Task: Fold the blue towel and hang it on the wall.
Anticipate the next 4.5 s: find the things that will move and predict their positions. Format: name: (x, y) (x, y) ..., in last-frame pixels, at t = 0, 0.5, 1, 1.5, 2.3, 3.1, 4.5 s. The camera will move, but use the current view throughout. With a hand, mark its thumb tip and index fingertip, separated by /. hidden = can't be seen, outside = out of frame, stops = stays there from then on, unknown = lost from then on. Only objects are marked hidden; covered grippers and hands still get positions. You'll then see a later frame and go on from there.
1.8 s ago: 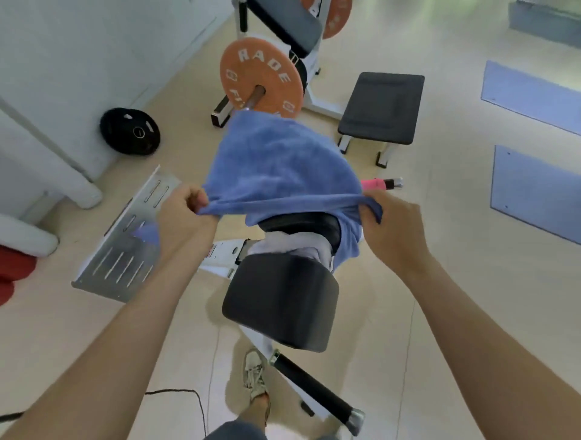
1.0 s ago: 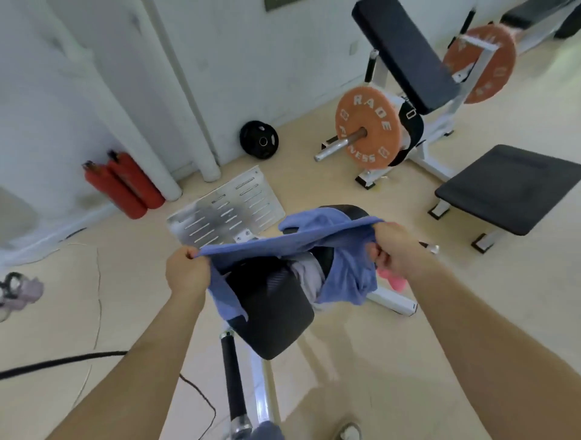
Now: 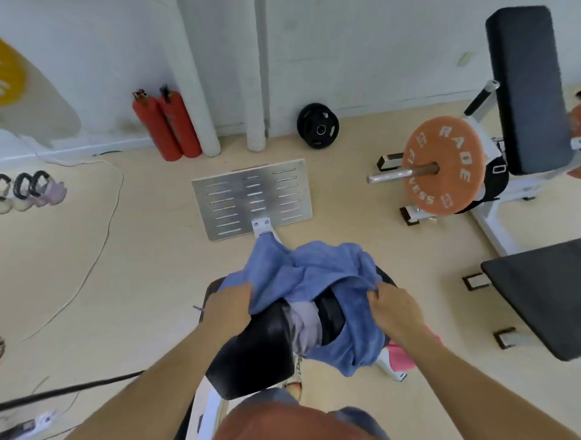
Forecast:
blue towel: (300, 270) (300, 274) (306, 259) (315, 226) (317, 218) (314, 213) (290, 158)
left hand: (238, 310)/(246, 304) (228, 313)/(203, 319) (269, 237)/(268, 223) (304, 193)/(308, 178) (300, 162)/(299, 142) (305, 159)/(310, 127) (186, 150)/(195, 140)
right hand: (374, 291)/(374, 299) (384, 295)/(371, 289) (349, 233)/(339, 240) (314, 199)/(309, 197) (305, 160)/(307, 154) (305, 157)/(306, 149) (382, 121)/(386, 117)

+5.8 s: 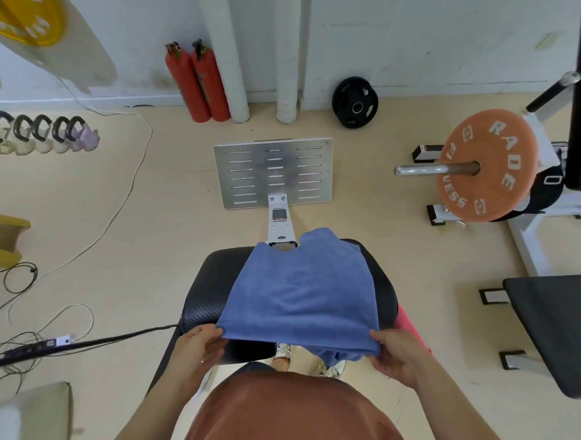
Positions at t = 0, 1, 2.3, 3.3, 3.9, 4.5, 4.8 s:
blue towel: (301, 295) (316, 225) (324, 214) (288, 214) (144, 405) outside outside
left hand: (221, 335)/(226, 333) (319, 187)/(330, 179) (308, 161)/(315, 149) (221, 152)/(233, 128) (90, 273)/(69, 324) outside outside
right hand: (368, 338)/(366, 338) (337, 182)/(336, 165) (317, 161)/(336, 144) (356, 168)/(343, 156) (237, 376)/(240, 331) outside outside

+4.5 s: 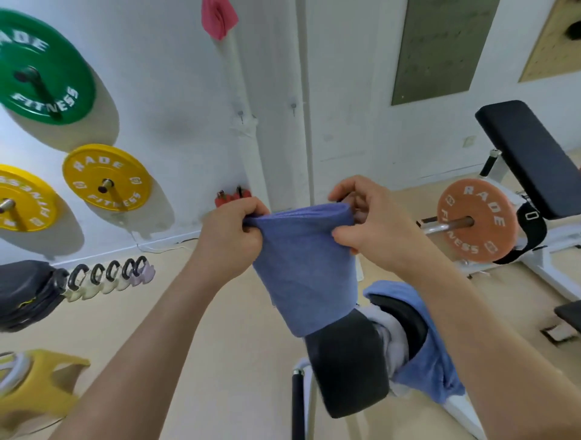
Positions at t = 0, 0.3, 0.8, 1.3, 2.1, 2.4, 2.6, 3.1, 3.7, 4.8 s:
blue towel: (307, 265) (197, 312) (263, 256) (335, 338) (335, 348) (338, 345) (335, 347) (344, 317) (340, 287) (329, 287)
left hand: (247, 233)/(269, 229) (183, 271)/(205, 269) (253, 241)/(253, 234) (329, 392)/(340, 392) (329, 314)/(320, 313) (325, 303)/(320, 300) (313, 306)/(318, 296) (327, 294)/(342, 280) (334, 270)/(342, 263) (329, 264)/(330, 268)
right hand: (342, 235)/(329, 210) (244, 267)/(230, 259) (303, 229)/(293, 222) (386, 378)/(380, 374) (363, 379)/(359, 380) (378, 377)/(377, 379) (371, 370)/(362, 374) (368, 330)/(371, 334) (348, 280)/(347, 269) (313, 282)/(340, 275)

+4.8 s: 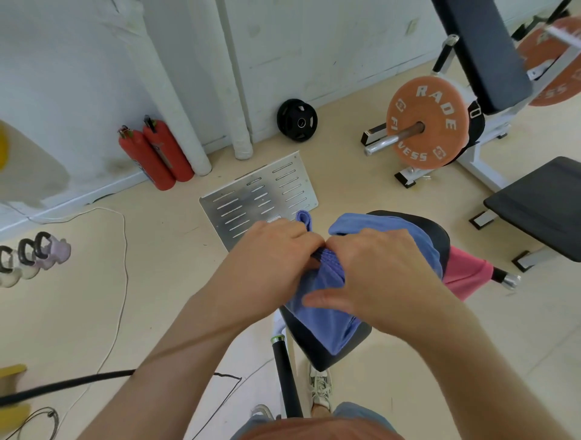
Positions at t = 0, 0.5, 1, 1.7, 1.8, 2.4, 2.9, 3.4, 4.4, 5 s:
blue towel: (322, 290) (326, 276) (269, 287) outside outside outside (21, 51) (55, 11) (120, 18) (124, 24)
left hand: (317, 255)/(314, 254) (296, 257)/(295, 240) (244, 291)/(229, 269) outside outside outside outside outside outside/(108, 4) (106, 8)/(112, 12)
right hand: (298, 291)/(335, 268) (340, 240)/(339, 239) (264, 253)/(264, 245) outside outside outside outside outside (121, 1)/outside (121, 7)/(121, 5)

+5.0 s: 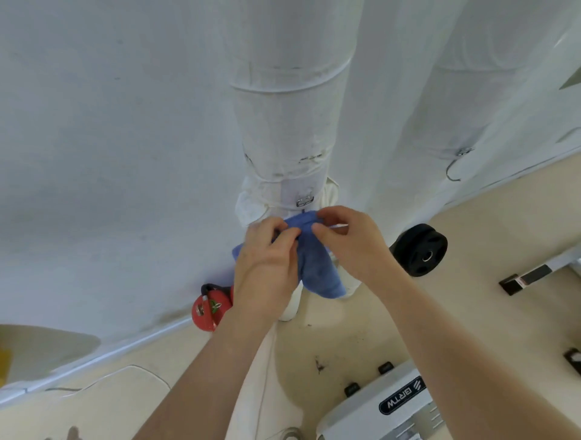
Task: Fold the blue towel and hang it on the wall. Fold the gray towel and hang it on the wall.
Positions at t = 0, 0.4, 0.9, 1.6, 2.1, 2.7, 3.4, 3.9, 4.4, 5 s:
blue towel: (310, 252) (315, 266) (307, 246) stops
left hand: (294, 242)/(295, 234) (294, 246)/(298, 236) (277, 270)/(299, 252) outside outside unknown
right hand: (317, 224)/(314, 214) (309, 236)/(310, 233) (356, 285)/(348, 269) outside unknown

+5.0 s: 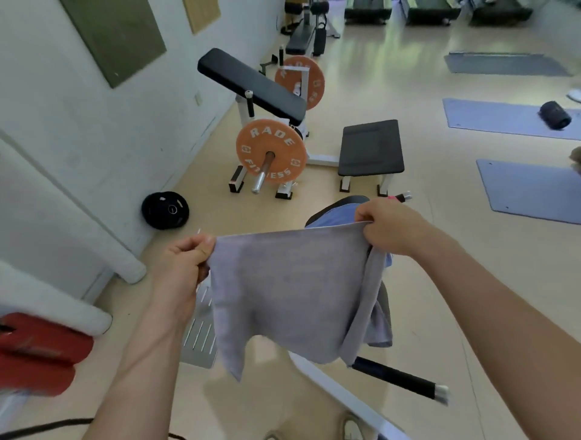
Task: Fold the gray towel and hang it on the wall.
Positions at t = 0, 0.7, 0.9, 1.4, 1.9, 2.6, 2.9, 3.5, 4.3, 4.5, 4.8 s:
gray towel: (295, 290) (347, 247) (340, 298) (354, 297) (355, 291) (358, 290) (363, 297) (370, 311) (391, 301) (392, 307) (388, 310)
left hand: (212, 241)/(219, 244) (239, 286)/(241, 276) (263, 339)/(257, 322) (320, 318)/(325, 294) (369, 309)/(367, 314) (369, 313)/(369, 311) (338, 300)/(335, 286) (367, 262)/(367, 251) (391, 263)/(397, 253) (389, 264)/(396, 254) (387, 266)/(396, 256)
right hand: (379, 226)/(366, 234) (456, 237)/(439, 240) (422, 316)/(402, 311) (407, 333)/(387, 313) (408, 306)/(402, 310) (374, 300)/(377, 306) (385, 307)/(381, 310) (375, 275)/(373, 270) (389, 260)/(390, 260) (390, 260)/(395, 252) (385, 259)/(392, 255)

